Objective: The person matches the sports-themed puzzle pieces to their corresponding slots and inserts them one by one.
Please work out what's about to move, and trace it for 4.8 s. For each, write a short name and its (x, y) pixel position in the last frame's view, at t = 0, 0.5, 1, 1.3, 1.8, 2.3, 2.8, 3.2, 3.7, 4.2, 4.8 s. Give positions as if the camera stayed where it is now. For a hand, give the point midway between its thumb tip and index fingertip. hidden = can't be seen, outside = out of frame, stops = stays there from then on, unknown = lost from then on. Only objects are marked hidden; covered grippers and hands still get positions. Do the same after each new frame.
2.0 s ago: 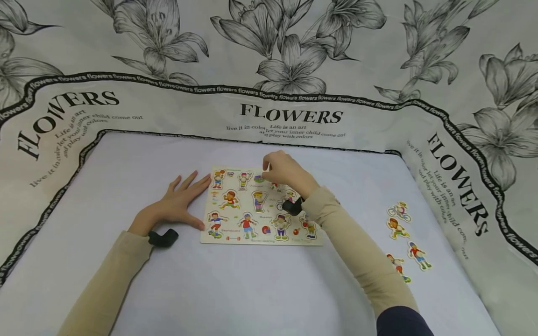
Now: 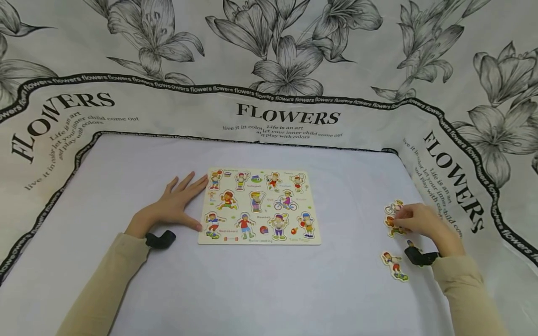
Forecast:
runner puzzle piece: (393, 226) (393, 226) (393, 226) (390, 226) (377, 219) (366, 215) (355, 209) (346, 205) (334, 199) (316, 195) (289, 191)
right hand: (401, 222) (401, 228) (399, 228) (397, 226) (385, 220) (373, 215) (361, 208) (353, 205) (341, 200) (323, 196) (298, 192)

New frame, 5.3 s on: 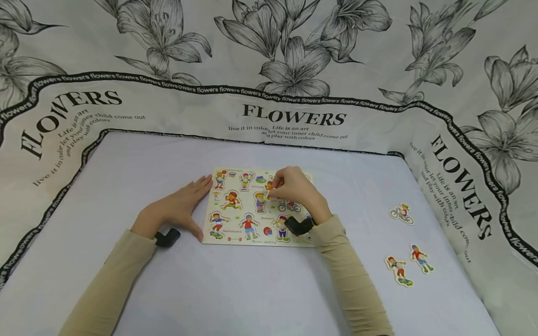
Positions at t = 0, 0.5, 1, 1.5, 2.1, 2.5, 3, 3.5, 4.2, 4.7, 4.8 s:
runner puzzle piece: (272, 190) (251, 189) (234, 196) stops
right hand: (281, 192) (260, 192) (243, 198) (240, 202) (240, 201) (240, 201) (250, 194) (271, 189) (311, 186) (348, 188) (355, 188)

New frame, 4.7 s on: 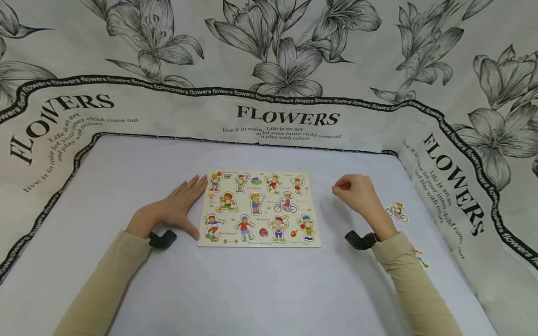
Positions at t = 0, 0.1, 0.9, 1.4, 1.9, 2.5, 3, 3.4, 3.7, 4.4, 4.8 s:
cyclist puzzle piece: (396, 213) (396, 213) (396, 213) (396, 212) (396, 212) (390, 207) (377, 201) (361, 196) (349, 192) (313, 191) (294, 196)
right hand: (342, 188) (349, 187) (394, 194) (400, 209) (400, 210) (397, 206) (382, 200) (367, 194) (354, 190) (319, 189) (301, 193)

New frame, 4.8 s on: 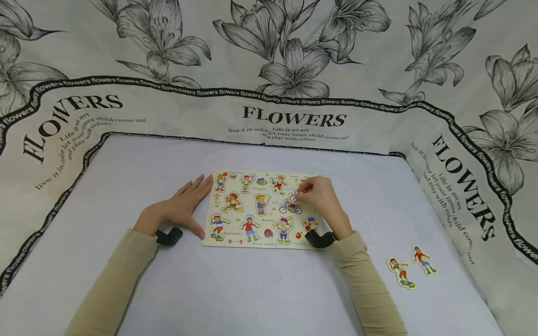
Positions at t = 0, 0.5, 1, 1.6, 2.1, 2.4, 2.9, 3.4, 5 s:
cyclist puzzle piece: (299, 197) (291, 203) stops
right hand: (307, 195) (299, 201) (297, 206) (297, 204) (325, 204) (350, 212) (388, 239) (411, 267) (409, 268)

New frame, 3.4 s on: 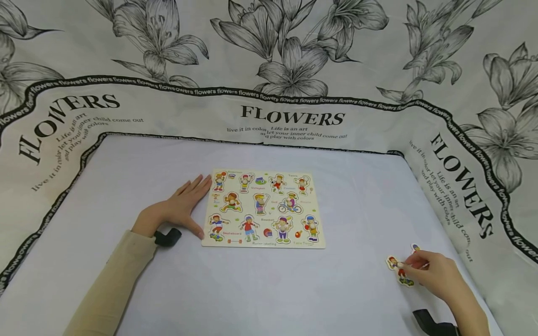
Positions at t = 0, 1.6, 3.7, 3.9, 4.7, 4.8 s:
skateboarder puzzle piece: (400, 271) (399, 271) (335, 232) (327, 230) (291, 221) (287, 220)
right hand: (410, 265) (408, 266) (340, 227) (333, 225) (300, 218) (296, 217)

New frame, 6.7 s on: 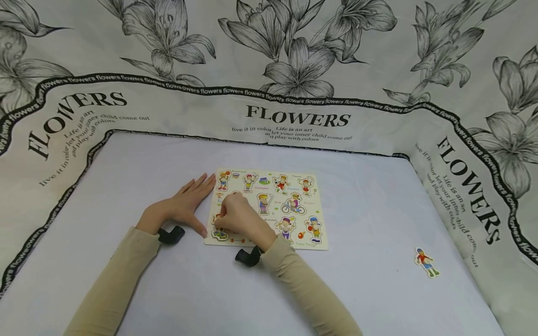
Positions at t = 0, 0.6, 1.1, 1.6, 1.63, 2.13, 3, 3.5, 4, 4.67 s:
right hand: (230, 221) (230, 222) (230, 222) (229, 222) (229, 222) (230, 220) (267, 210) (302, 207) unknown

